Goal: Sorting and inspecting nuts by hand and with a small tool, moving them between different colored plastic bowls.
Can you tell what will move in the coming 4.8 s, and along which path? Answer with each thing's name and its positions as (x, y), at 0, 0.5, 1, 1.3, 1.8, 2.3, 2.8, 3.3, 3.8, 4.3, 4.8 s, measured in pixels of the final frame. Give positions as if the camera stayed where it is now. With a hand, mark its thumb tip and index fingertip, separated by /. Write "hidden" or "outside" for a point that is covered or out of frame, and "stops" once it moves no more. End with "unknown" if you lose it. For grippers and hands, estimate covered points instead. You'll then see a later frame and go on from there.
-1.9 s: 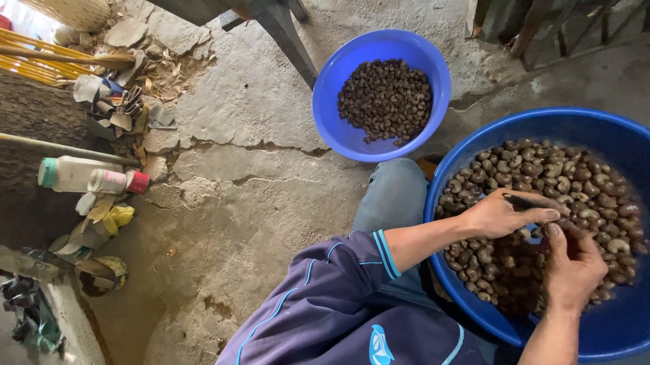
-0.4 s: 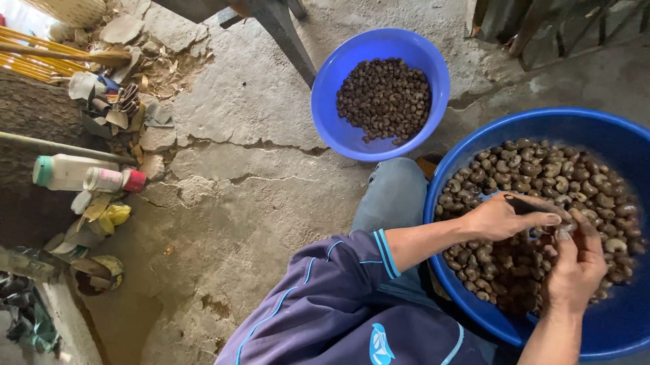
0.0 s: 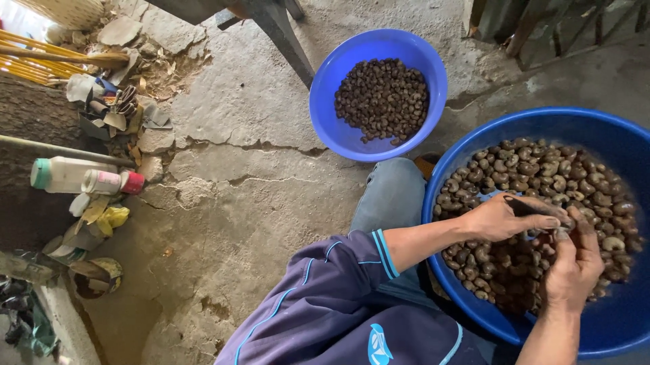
small black-handled knife: (525, 208) (524, 208) (521, 202) (524, 203) (537, 206) (524, 189) (524, 187) (524, 189) (544, 202) (538, 207) (520, 202)
brown cashew nut: (562, 229) (566, 227) (564, 226) (573, 227) (607, 247) outside hidden hidden hidden hidden hidden
brown cashew nut: hidden hidden hidden hidden hidden hidden hidden hidden (574, 211) (562, 218) (558, 216)
left hand: (551, 223)/(562, 221) (551, 222)/(562, 219) (551, 219)/(561, 215) (554, 220)/(565, 216) (564, 220)/(572, 219) (554, 201)/(556, 196) (557, 199)/(559, 192) (559, 196)/(564, 191) (582, 212)/(596, 208) (562, 212)/(572, 203) (548, 214)/(556, 210)
right hand: (563, 236)/(572, 211) (559, 232)/(574, 215) (556, 232)/(575, 222) (564, 232)/(579, 221) (590, 246)/(606, 239) outside (590, 247)/(597, 238) (512, 214)/(525, 213) (580, 219)/(586, 202) (561, 219)/(566, 209) (560, 226)/(565, 210)

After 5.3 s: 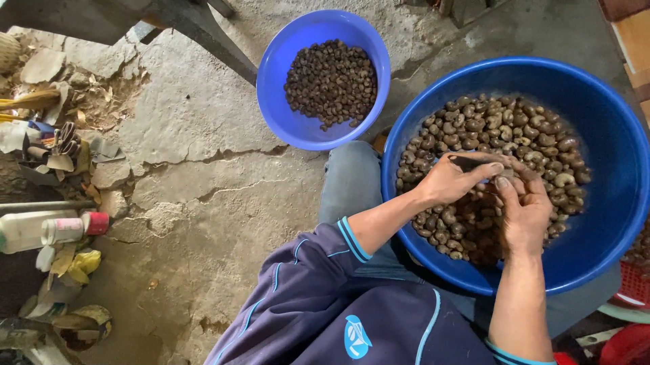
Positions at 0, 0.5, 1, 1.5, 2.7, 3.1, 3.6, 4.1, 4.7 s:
small black-handled knife: (469, 163) (468, 162) (467, 163) (467, 162) (470, 155) (468, 156) (459, 158) (467, 155) (468, 140)
brown cashew nut: (506, 174) (502, 175) (500, 175) (501, 175) outside hidden hidden hidden hidden
left hand: (495, 172)/(504, 165) (494, 170)/(502, 164) (491, 169)/(501, 164) (493, 170)/(502, 163) (501, 156)/(505, 153) (498, 157)/(497, 155) (488, 159)/(484, 158) (490, 159)/(491, 157) (499, 145)/(501, 142)
right hand: (503, 183)/(514, 165) (497, 186)/(515, 167) (494, 185)/(510, 171) (496, 186)/(511, 165) outside/(643, 204) (639, 225)/(645, 227) (607, 207)/(603, 198) (586, 196)/(580, 191) outside

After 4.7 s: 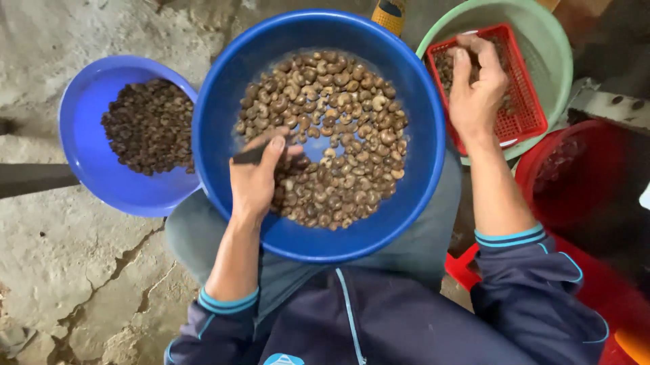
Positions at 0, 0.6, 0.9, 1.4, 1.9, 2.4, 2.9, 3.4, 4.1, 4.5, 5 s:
small black-handled knife: (253, 154) (275, 140) (280, 138) (287, 138) (290, 143) (281, 147) (281, 145) (284, 145) (298, 147) (301, 147) (292, 146)
brown cashew nut: hidden hidden hidden hidden (327, 127) (322, 134) (320, 137) (323, 138) (326, 128) (327, 131) (322, 144)
left hand: (278, 142)/(286, 132) (290, 135)/(289, 127) (282, 133)/(290, 120) (290, 134)/(301, 120) (300, 144)/(310, 132) (297, 148)/(309, 135) (298, 149)/(310, 133) (300, 149)/(311, 135) (312, 153)/(318, 138) (313, 155)/(321, 139) (307, 151)/(314, 137)
right hand: (456, 57)/(454, 44) (339, 129)/(332, 106) (352, 139)/(351, 125) (342, 145)/(344, 133) (331, 134)/(327, 124) (329, 143)/(325, 126) (323, 146)/(326, 129) (325, 145)/(331, 136) (337, 139)/(322, 141) (336, 142)/(320, 144) (332, 140)/(312, 139)

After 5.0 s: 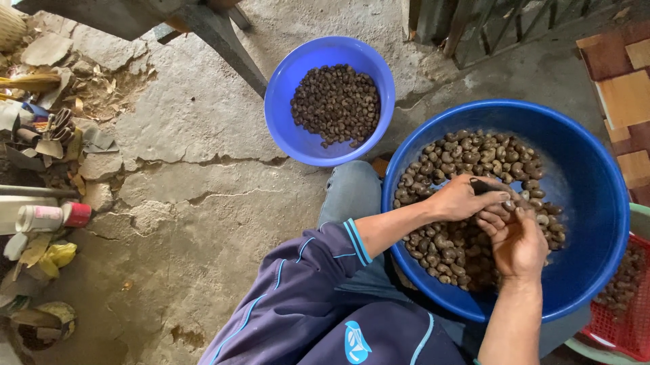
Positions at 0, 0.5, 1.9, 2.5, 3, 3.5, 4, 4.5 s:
small black-handled knife: (485, 187) (484, 186) (484, 184) (490, 186) (464, 155) (467, 149) (466, 145) (490, 179)
brown cashew nut: (511, 205) (511, 203) (512, 204) (521, 203) (638, 241) hidden hidden hidden
left hand: (500, 200)/(510, 195) (502, 196)/(512, 193) (503, 196)/(513, 194) (513, 195)/(518, 191) (491, 157)/(493, 157) (495, 153)/(497, 146) (494, 152)/(498, 144) (519, 189)/(526, 185)
right hand: (524, 209)/(505, 195) (520, 209)/(512, 195) (510, 208)/(513, 196) (522, 207)/(522, 196) (625, 244)/(648, 235) (526, 205)/(535, 192) (461, 193)/(467, 176) (521, 197)/(519, 186)

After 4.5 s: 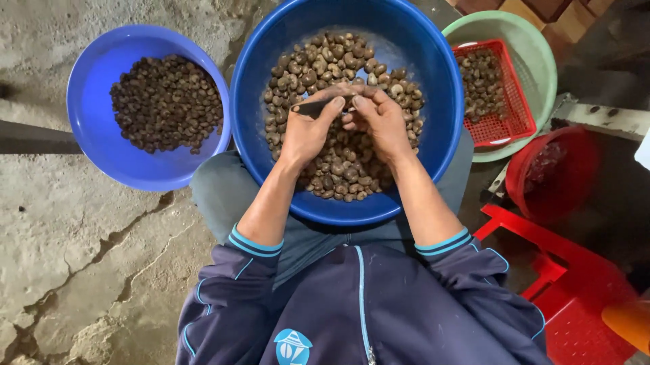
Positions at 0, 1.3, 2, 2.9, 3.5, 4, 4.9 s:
small black-handled knife: (315, 106) (317, 112) (322, 113) (331, 119) (329, 118) (325, 117) (260, 90)
brown cashew nut: (351, 101) (363, 102) (352, 117) (365, 112) (361, 112) (361, 113) hidden
left hand: (341, 100)/(347, 91) (347, 109)/(351, 100) (342, 117)/(348, 108) (350, 123)/(357, 109) (349, 119)/(354, 105) (343, 116)/(351, 107) (279, 74)/(284, 63)
right hand: (360, 100)/(355, 89) (364, 110)/(374, 91) (356, 122)/(360, 101) (363, 119)/(355, 109) (368, 116)/(354, 103) (368, 116)/(358, 106) (419, 81)/(421, 63)

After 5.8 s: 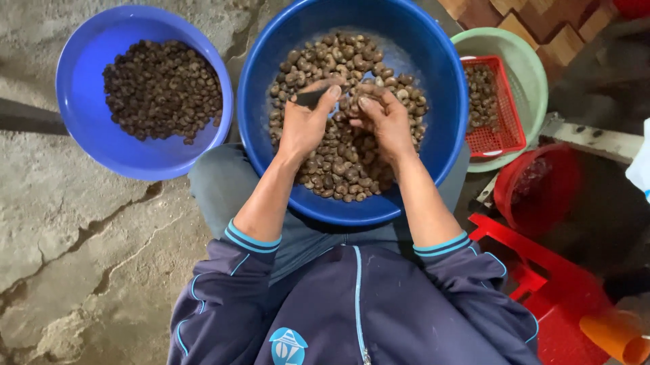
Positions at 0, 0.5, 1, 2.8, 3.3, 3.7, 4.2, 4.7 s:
small black-handled knife: (313, 97) (330, 110) (330, 116) (315, 112) stops
brown cashew nut: (357, 97) (366, 112) (370, 118) hidden hidden hidden hidden hidden
left hand: (333, 90)/(339, 81) (355, 108)/(364, 96) (358, 114)/(369, 104) (339, 109)/(343, 104) (337, 109)/(340, 105) (336, 105)/(342, 101) stops
right hand: (362, 103)/(363, 90) (363, 119)/(371, 90) (367, 121)/(374, 94) unknown

